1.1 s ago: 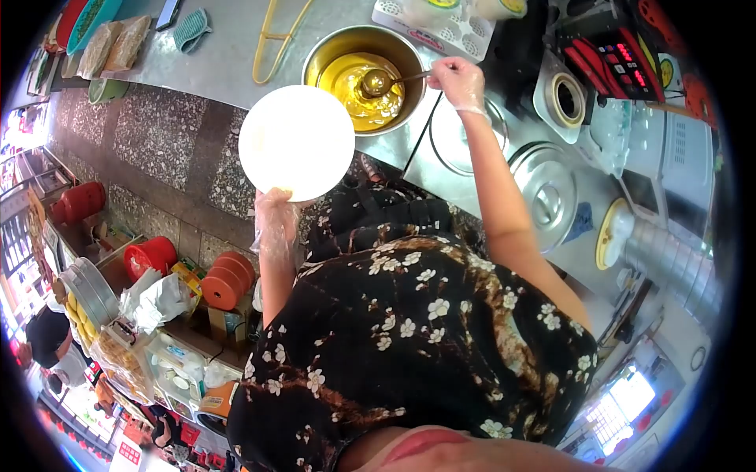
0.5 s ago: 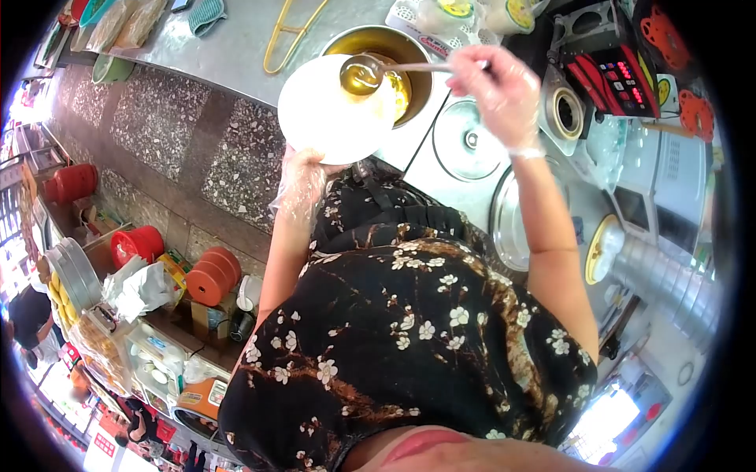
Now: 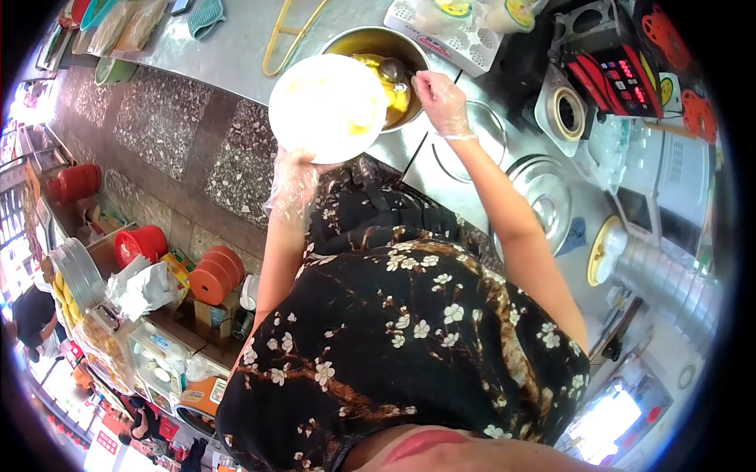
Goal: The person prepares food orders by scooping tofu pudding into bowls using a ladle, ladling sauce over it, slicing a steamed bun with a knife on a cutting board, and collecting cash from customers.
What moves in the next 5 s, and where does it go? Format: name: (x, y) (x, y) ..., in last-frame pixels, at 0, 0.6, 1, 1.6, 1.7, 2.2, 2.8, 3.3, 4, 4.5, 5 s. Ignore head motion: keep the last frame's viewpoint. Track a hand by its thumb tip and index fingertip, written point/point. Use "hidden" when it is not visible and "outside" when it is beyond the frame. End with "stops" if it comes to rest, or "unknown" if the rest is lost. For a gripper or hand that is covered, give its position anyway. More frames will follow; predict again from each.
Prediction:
white bowl of tofu pudding: (328, 109) (313, 113) (316, 125) (287, 291) (273, 291) (246, 447) (175, 440) (229, 459) (325, 459) stops
metal ladle: (400, 73) (378, 58) (382, 72) (382, 113) (373, 118) hidden hidden hidden hidden hidden hidden
left hand: (310, 153)/(303, 122) (313, 155)/(304, 125) (313, 158)/(308, 129) (288, 232)/(260, 197) (299, 233)/(269, 202) (248, 333)/(217, 318) (208, 347)/(192, 342) (248, 392)/(246, 393) (330, 416)/(332, 414) (334, 421)/(338, 421) (330, 430)/(332, 431)
right hand: (420, 79)/(425, 75) (468, 47)/(465, 47) (435, 119)/(439, 108) (409, 89)/(427, 74) (399, 85)/(409, 66) (194, 249)/(199, 268) (130, 310)/(147, 324) (183, 397)/(200, 396) (228, 389)/(238, 377) stops

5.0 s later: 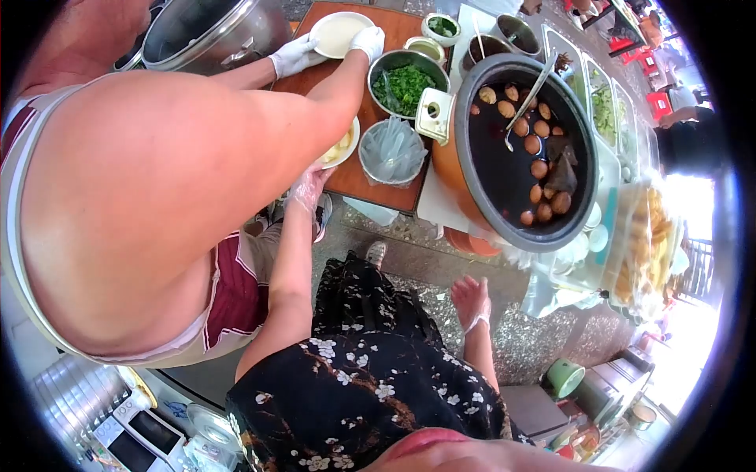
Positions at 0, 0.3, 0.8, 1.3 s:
white bowl of tofu pudding: (334, 140) (345, 118) (338, 115) (241, 222)
left hand: (324, 164)/(319, 145) (328, 139)/(322, 125) (329, 128)/(318, 119) (313, 380)/(298, 353)
right hand: (486, 277)/(465, 276) (487, 288)/(467, 286) (485, 302)/(465, 299) (303, 384)/(307, 374)

